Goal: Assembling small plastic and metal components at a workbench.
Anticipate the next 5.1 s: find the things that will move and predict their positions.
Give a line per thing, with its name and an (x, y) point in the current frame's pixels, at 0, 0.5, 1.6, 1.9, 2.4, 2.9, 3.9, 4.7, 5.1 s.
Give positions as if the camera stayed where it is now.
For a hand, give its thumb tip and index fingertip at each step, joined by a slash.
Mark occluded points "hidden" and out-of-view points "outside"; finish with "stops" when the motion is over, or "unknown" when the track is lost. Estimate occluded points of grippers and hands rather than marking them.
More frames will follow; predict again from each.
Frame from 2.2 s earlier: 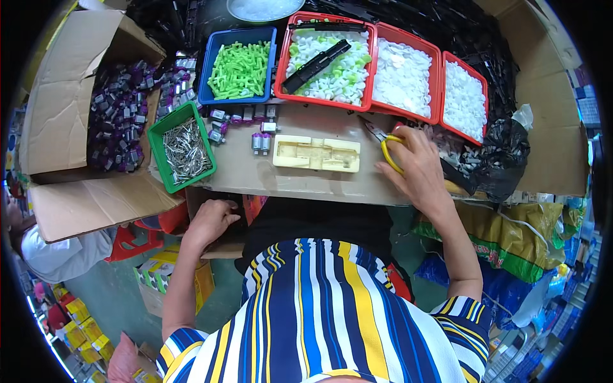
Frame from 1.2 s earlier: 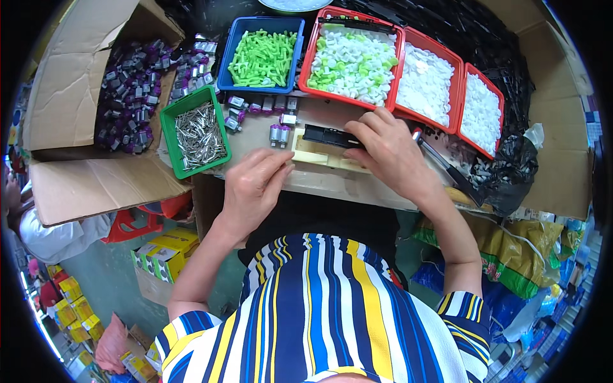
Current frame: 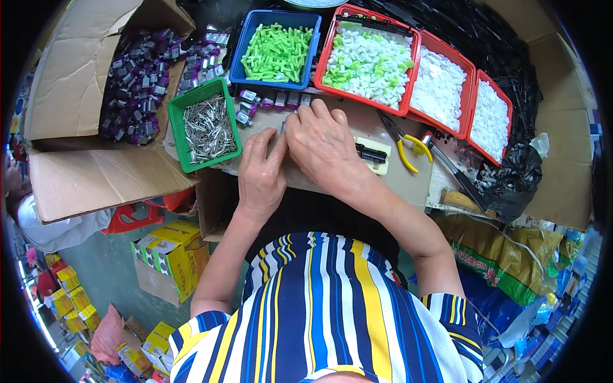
small silver and purple motor: (302, 132) (307, 133) (325, 144) (319, 142) stops
small white plastic gear: hidden hidden hidden hidden hidden hidden (356, 72) (333, 126) (328, 128)
thin metal pin: hidden hidden hidden hidden hidden hidden (220, 117) (329, 135) (326, 134)
left hand: (276, 157)/(285, 130) (281, 155)/(283, 130) (306, 161)/(303, 142) (312, 160)/(316, 141) (317, 160)/(320, 141) (213, 128)/(208, 118) (212, 118)/(211, 117) (324, 143)/(319, 137) (323, 140)/(316, 134)
right hand: (299, 140)/(301, 133) (315, 144)/(308, 118) (337, 153)/(340, 139) (330, 150)/(332, 138) (336, 145)/(336, 134) (359, 64)/(361, 56) (362, 71)/(363, 67) (339, 135)/(345, 130) (339, 135)/(340, 130)

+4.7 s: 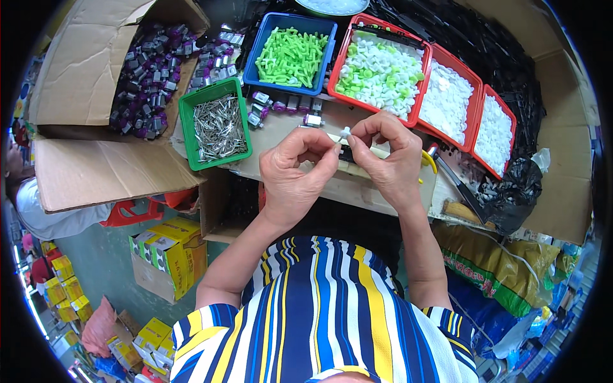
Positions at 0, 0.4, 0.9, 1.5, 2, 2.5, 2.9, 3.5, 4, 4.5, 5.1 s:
small white plastic gear: (345, 133) (340, 134) (340, 154) (343, 170) (348, 163) (344, 160) (346, 158) (346, 154) stops
thin metal pin: (341, 142) (338, 140) (342, 159) (343, 165) (349, 159) (346, 163) (348, 160) hidden hidden hidden hidden
left hand: (335, 149)/(331, 143) (334, 146)/(328, 140) (337, 157)/(343, 139) (333, 153)/(351, 172) (349, 180)/(350, 146) (343, 174)/(344, 147) (343, 173)/(342, 144) (336, 177)/(345, 157) (339, 178)/(345, 157) (338, 176)/(346, 157) (221, 129)/(217, 122)
right hand: (350, 142)/(356, 137) (350, 142)/(352, 137) (350, 166)/(351, 155) (356, 172)/(351, 158) (361, 165)/(360, 158) (353, 165)/(354, 158) (356, 162)/(356, 156) (358, 159)/(357, 150) (361, 159)/(359, 151) (422, 125)/(422, 120) (439, 108)/(443, 106)

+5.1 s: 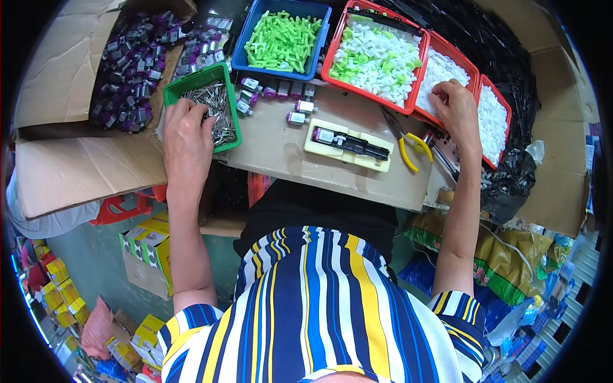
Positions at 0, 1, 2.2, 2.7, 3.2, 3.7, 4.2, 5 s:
flat white plastic gear: hidden (359, 135) (347, 143) (342, 144) (349, 149) (355, 148) (352, 145) (343, 145)
left hand: (208, 118)/(204, 111) (339, 156)/(344, 146) (326, 165)/(340, 150) (335, 150)/(334, 143) (340, 144)/(344, 144) (353, 163)/(354, 135) (340, 162)/(339, 132) unknown
right hand: (434, 96)/(437, 94) (365, 143)/(368, 140) (354, 155)/(357, 150) (352, 159)/(357, 155) (354, 154)/(355, 144) (359, 155)/(364, 150) (358, 154)/(360, 148) (353, 152)/(354, 145)

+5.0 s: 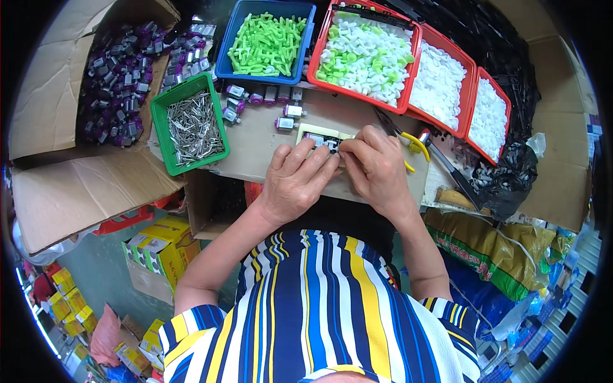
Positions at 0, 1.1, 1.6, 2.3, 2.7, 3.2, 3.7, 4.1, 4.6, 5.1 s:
round white plastic gear: hidden hidden hidden (492, 138) (403, 124) (369, 131) (370, 138) (373, 150) (368, 154) (363, 157)
thin metal pin: hidden hidden hidden (197, 113) (342, 139) (364, 144) (366, 148) (365, 148) (363, 149) (360, 153)
right hand: (345, 155)/(345, 148) (464, 160)/(464, 153) (478, 152)/(478, 147) (475, 122)/(474, 121) (403, 124)/(400, 120) (374, 135)/(375, 130) (378, 145)/(379, 134) (376, 150)/(370, 145) (372, 165)/(375, 156) (370, 167)/(371, 155)

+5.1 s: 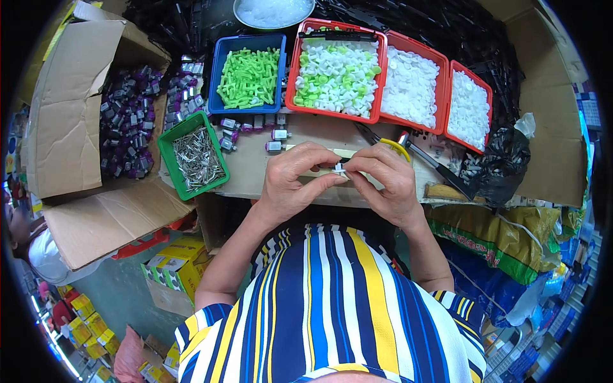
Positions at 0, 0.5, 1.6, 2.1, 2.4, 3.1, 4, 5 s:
round white plastic gear: (339, 169) (340, 172) (326, 161) stops
gray cylindrical sleeve: hidden hidden hidden hidden hidden hidden (452, 168) (424, 158)
left hand: (340, 180)/(337, 160) (338, 183)/(335, 163) (325, 184)/(326, 168) (319, 183)/(324, 168) (319, 182)/(324, 168) (308, 162)/(311, 151) (253, 92)/(253, 80) (248, 15)/(248, 2)
right hand: (351, 175)/(349, 165) (350, 178)/(348, 169) (338, 166)/(337, 158) (342, 172)/(334, 158) (341, 175)/(334, 161) (451, 157)/(445, 147) (445, 163)/(446, 150) (421, 158)/(419, 145)

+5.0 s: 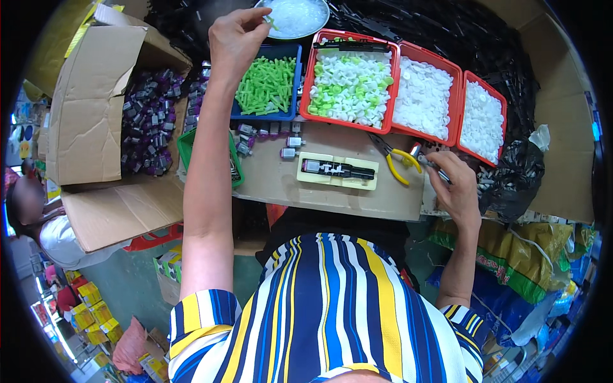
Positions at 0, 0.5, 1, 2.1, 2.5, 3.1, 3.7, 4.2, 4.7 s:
green plastic cross-shaped shaft: (270, 22) (271, 19) (330, 126) (335, 153) (334, 154) (340, 160) (344, 170) (347, 172) (341, 168)
gray cylindrical sleeve: (436, 169) (431, 163) (363, 134) (350, 156) (348, 158) (354, 163) (360, 172) (363, 175) (366, 172)
left hand: (266, 25)/(266, 12) (264, 21)/(263, 9) (317, 132)/(315, 113) (329, 152)/(328, 147) (327, 151)/(328, 149) (332, 161)/(333, 155) (335, 173)/(334, 167) (334, 176)/(339, 167) (330, 183)/(333, 169)
right hand: (433, 170)/(432, 157) (421, 160)/(419, 147) (371, 145)/(369, 128) (366, 171)/(359, 154) (365, 175)/(358, 155) (362, 179)/(364, 162) (370, 188)/(371, 170) (369, 190)/(372, 172) (377, 186)/(378, 170)

